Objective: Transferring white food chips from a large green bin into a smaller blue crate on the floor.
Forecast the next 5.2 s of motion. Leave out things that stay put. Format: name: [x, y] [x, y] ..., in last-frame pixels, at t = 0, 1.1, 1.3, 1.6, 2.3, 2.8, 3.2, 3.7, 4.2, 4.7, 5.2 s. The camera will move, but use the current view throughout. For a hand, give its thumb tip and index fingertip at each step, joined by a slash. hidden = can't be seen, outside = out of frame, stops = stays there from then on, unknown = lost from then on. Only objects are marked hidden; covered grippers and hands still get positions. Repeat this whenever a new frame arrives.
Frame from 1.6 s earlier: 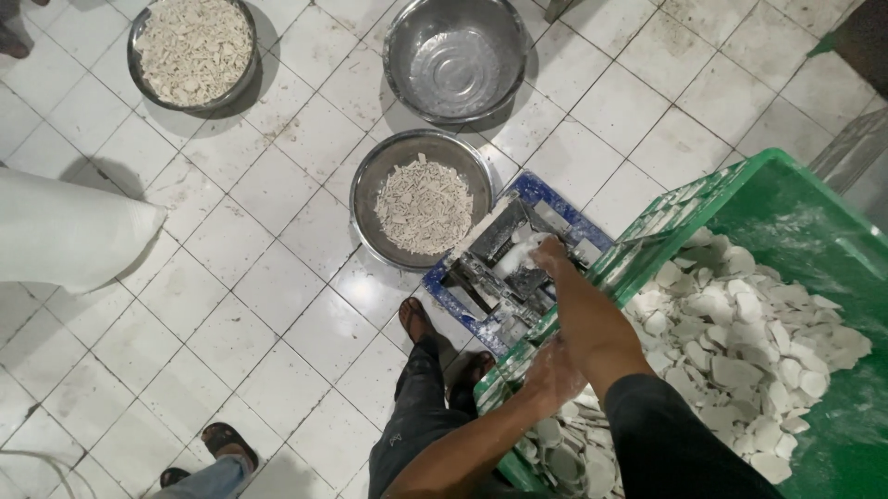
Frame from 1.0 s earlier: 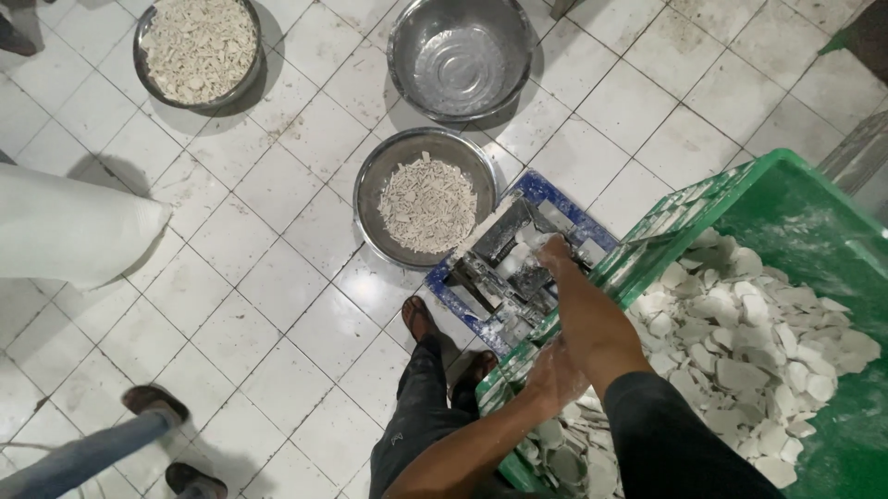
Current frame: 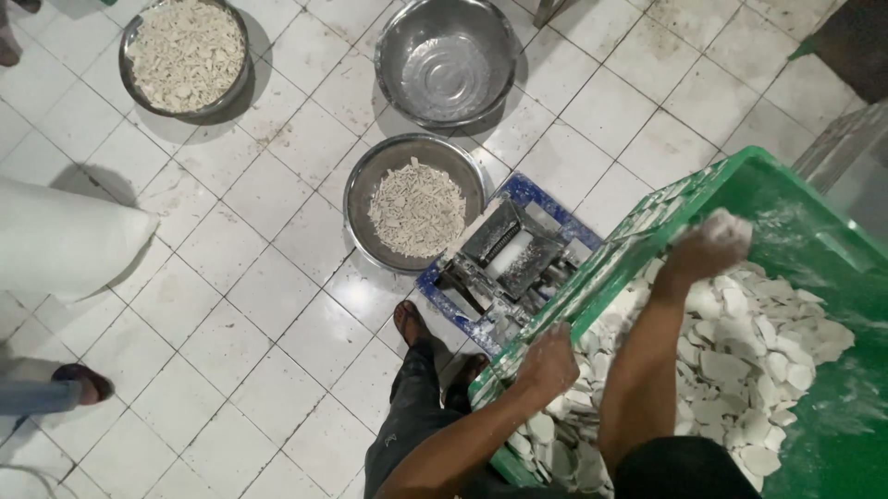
handful of white chips: hidden hidden [631, 370] [676, 369] [534, 243] [541, 252] [533, 248] [533, 254] [535, 245] hidden hidden
left hand: [569, 355]/[567, 340] [561, 352]/[560, 319] [571, 350]/[565, 325] [563, 350]/[557, 327] [574, 322]/[597, 329] [589, 330]/[596, 329] [585, 332]/[583, 322] [585, 339]/[577, 317] [579, 349]/[569, 314] [571, 343]/[567, 322] [563, 339]/[553, 312]
right hand: [711, 212]/[715, 220] [566, 408]/[575, 392] [615, 385]/[621, 378] [669, 412]/[670, 370] [531, 236]/[532, 242] [537, 240]/[540, 240] [534, 240]/[529, 235] [525, 242]/[533, 244] [532, 225]/[540, 226] [616, 248]/[631, 257] [540, 369]/[554, 359]

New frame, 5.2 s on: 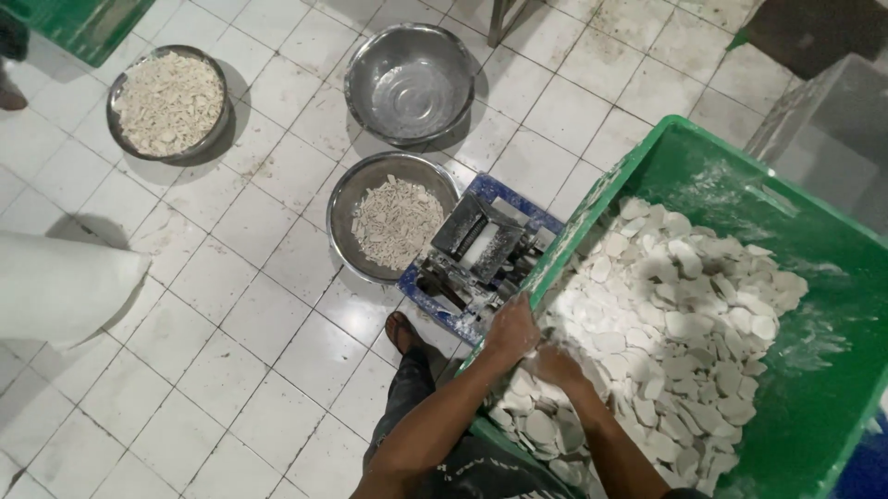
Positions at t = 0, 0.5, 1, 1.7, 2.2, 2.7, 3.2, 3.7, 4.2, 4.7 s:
handful of white chips: hidden hidden [640, 333] [511, 233] [516, 239] [514, 238] hidden hidden hidden hidden
left hand: [536, 319]/[526, 295] [534, 316]/[534, 290] [546, 331]/[529, 297] [529, 302]/[542, 293] [531, 297]/[545, 290] [532, 307]/[540, 296] [528, 329]/[525, 290] [549, 334]/[550, 302] [560, 347]/[547, 352] [579, 334]/[569, 321]
right hand: [527, 360]/[541, 350] [524, 390]/[555, 392] [620, 325]/[642, 315] [505, 242]/[524, 226] [504, 229]/[520, 230] [503, 240]/[509, 233] [610, 290]/[630, 290] [546, 391]/[581, 357] [580, 326]/[586, 313] [578, 392]/[583, 372]

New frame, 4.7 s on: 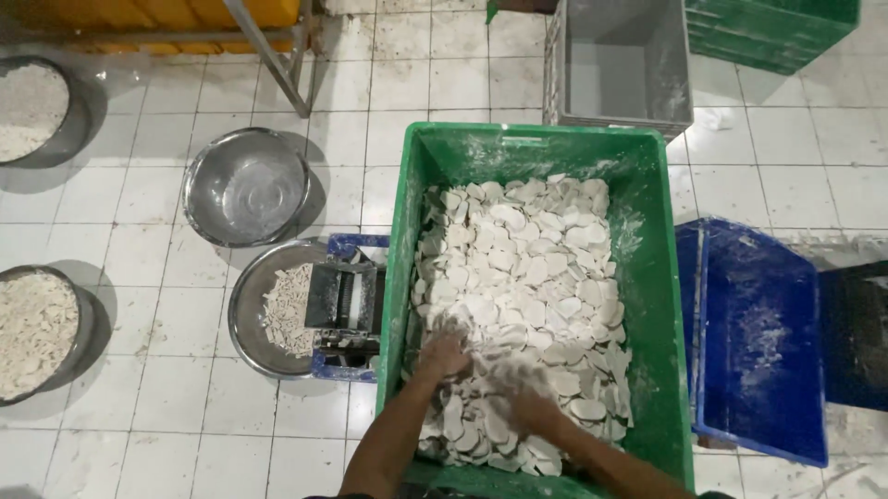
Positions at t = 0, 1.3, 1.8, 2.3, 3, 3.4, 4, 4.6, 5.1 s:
handful of white chips: hidden hidden hidden hidden hidden hidden [488, 356] [421, 257] [392, 282]
left hand: [470, 339]/[462, 330] [455, 316]/[448, 316] [454, 366]/[441, 346] [480, 352]/[474, 332] [466, 350]/[451, 326] [458, 367]/[449, 330] [454, 373]/[442, 344] [475, 370]/[460, 345] [457, 357]/[457, 362]
right hand: [495, 390]/[490, 370] [484, 407]/[488, 374] [507, 308]/[497, 301] [491, 359]/[499, 337] [491, 313]/[500, 292] [478, 386]/[476, 376] [501, 354]/[490, 333] [432, 272]/[432, 233] [370, 273]/[393, 274]

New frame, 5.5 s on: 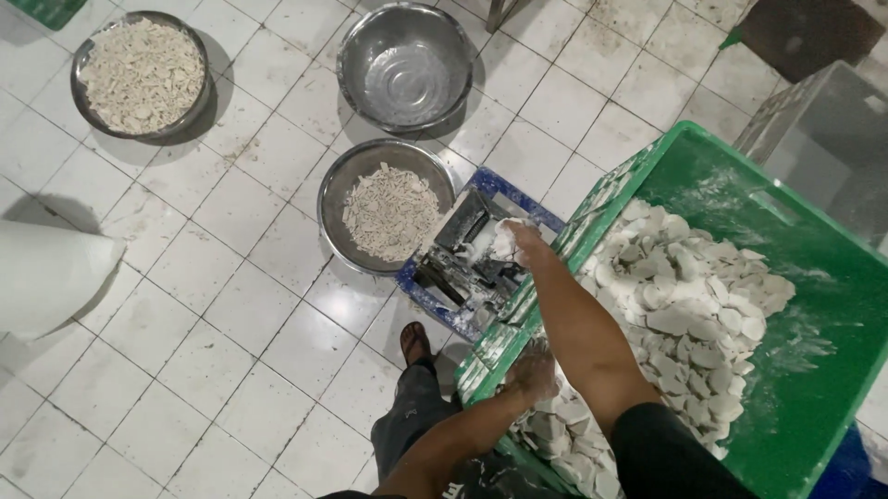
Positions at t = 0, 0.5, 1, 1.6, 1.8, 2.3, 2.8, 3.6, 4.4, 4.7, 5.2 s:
handful of white chips: hidden hidden hidden hidden hidden hidden hidden [548, 369] [484, 255] stops
left hand: [553, 382]/[548, 364] [552, 382]/[548, 371] [555, 386]/[548, 372] [556, 381]/[551, 367] [553, 385]/[550, 373] [559, 389]/[552, 363] [554, 380]/[549, 365] [561, 342]/[551, 337] [474, 236]/[482, 247] [478, 245]/[488, 243] [478, 246]/[489, 242]
right hand: [497, 218]/[508, 229] [510, 230]/[505, 234] [506, 234]/[513, 245] [511, 238]/[508, 237] [513, 238]/[509, 235] [516, 235]/[525, 232] [509, 227]/[515, 225] [564, 380]/[559, 361] [544, 388]/[560, 371] stops

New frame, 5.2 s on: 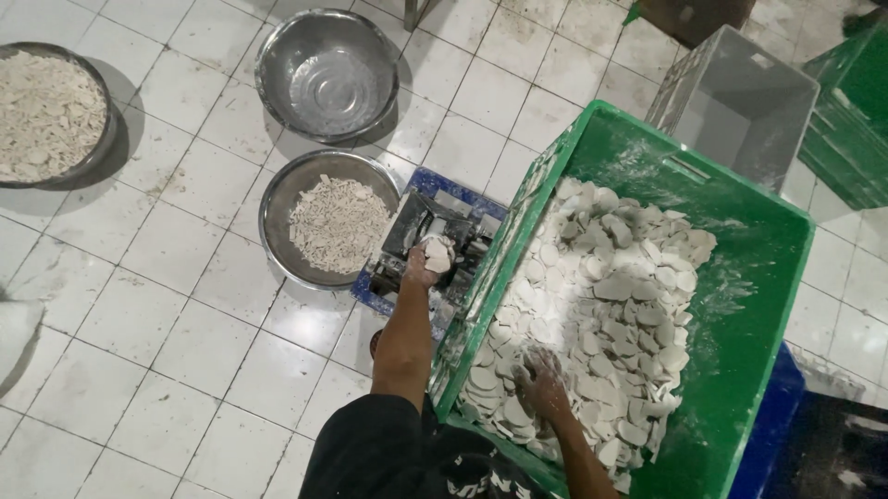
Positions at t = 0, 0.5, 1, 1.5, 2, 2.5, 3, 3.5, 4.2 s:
left hand: [430, 241]/[440, 235] [432, 234]/[440, 236] [423, 232]/[441, 243] [423, 243]/[434, 252] [420, 240]/[435, 256] [419, 236]/[436, 237] [437, 249]/[439, 243] [450, 267]/[455, 261] [463, 286]/[473, 284]
right hand: [515, 370]/[527, 352] [516, 371]/[526, 354] [517, 373]/[526, 357] [515, 372]/[526, 355] [513, 372]/[524, 358] [513, 372]/[524, 356] [509, 357]/[535, 335] [501, 388]/[521, 346] [579, 343]/[594, 342]

